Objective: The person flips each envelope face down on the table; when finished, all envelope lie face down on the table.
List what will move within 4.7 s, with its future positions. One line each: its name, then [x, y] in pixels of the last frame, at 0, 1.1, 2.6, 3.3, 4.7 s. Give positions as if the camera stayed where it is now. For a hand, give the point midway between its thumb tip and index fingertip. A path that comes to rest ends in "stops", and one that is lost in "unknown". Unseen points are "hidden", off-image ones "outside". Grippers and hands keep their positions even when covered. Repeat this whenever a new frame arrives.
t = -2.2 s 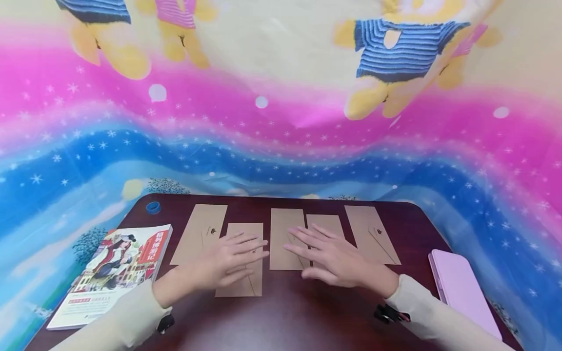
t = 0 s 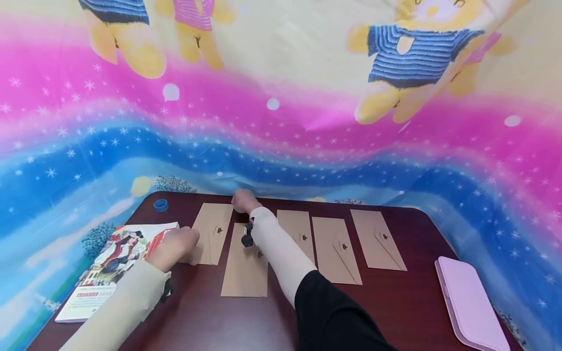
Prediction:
brown paper envelope: [209, 233] [210, 228] [217, 224] stops
left hand: [191, 255] [195, 264] [219, 235] stops
right hand: [238, 206] [230, 199] [222, 188] [223, 186] [228, 200]

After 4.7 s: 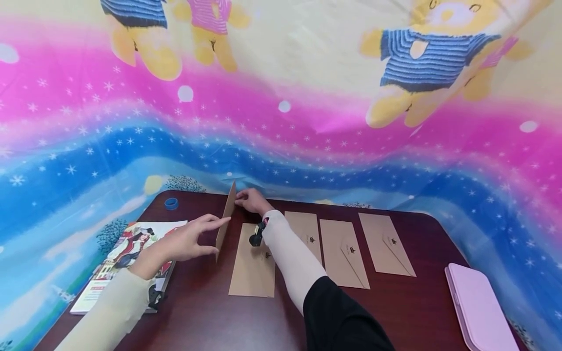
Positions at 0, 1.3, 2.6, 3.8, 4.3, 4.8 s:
brown paper envelope: [226, 220] [223, 216] [215, 230] [215, 237] stops
left hand: [226, 235] [208, 232] [196, 257] [216, 256] [247, 281] [244, 291]
right hand: [237, 200] [248, 187] [240, 208] [251, 211] [275, 229] [277, 233]

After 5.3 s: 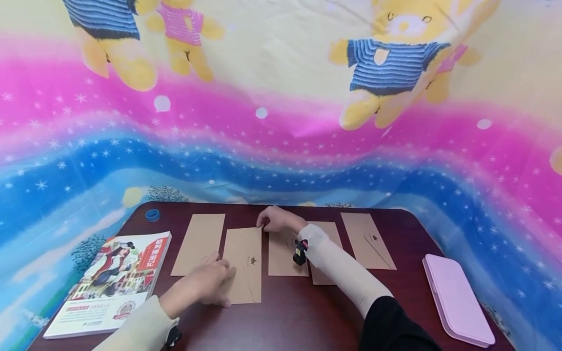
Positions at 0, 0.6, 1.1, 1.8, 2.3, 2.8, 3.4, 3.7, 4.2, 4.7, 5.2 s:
brown paper envelope: [241, 264] [241, 262] [245, 257] [245, 253] [243, 253] [243, 252] stops
left hand: [233, 294] [235, 292] [242, 282] [246, 278] [243, 271] [248, 267] stops
right hand: [264, 229] [258, 230] [259, 222] [247, 214] [245, 214] [243, 213] [245, 213] [244, 211] [245, 221] [245, 230] [248, 228]

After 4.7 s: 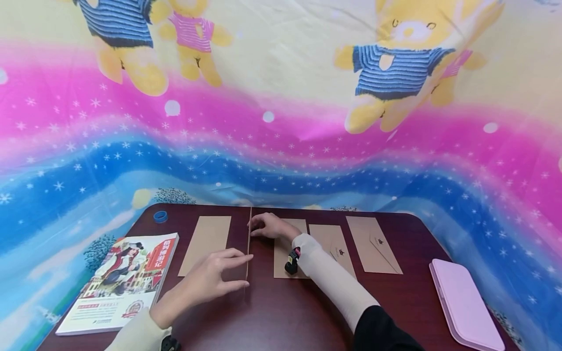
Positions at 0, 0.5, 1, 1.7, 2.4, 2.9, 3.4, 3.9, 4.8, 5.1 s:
left hand: [254, 272] [255, 272] [248, 269] [238, 267] [236, 268] [231, 269] [231, 266] [231, 267] [267, 267] [285, 269]
right hand: [251, 232] [254, 230] [255, 226] [261, 221] [266, 214] [265, 216] [265, 221] [264, 225] [302, 218] [305, 224]

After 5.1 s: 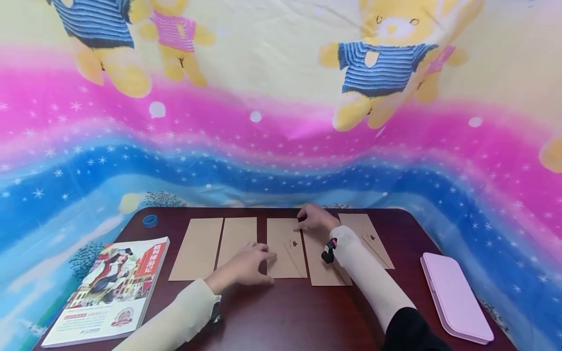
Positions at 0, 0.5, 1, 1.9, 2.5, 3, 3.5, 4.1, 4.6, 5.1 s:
brown paper envelope: [285, 247] [285, 247] [285, 248] [285, 246] [284, 243] [282, 241] [279, 239] stops
left hand: [277, 269] [278, 272] [278, 273] [277, 271] [275, 272] [274, 267] [276, 269] [277, 266] [278, 260] [282, 253]
right hand: [298, 223] [295, 224] [301, 217] [298, 217] [296, 212] [293, 210] [287, 206] [281, 205] stops

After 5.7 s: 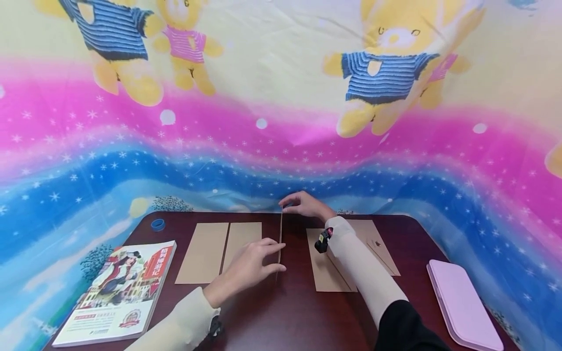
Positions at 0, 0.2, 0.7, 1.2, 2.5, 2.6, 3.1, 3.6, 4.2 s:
left hand: [289, 257] [288, 257] [288, 257] [286, 256] [282, 256] [282, 256] [280, 256] [280, 263] [275, 274]
right hand: [284, 208] [284, 208] [284, 206] [283, 215] [283, 223] [284, 223] [290, 219] stops

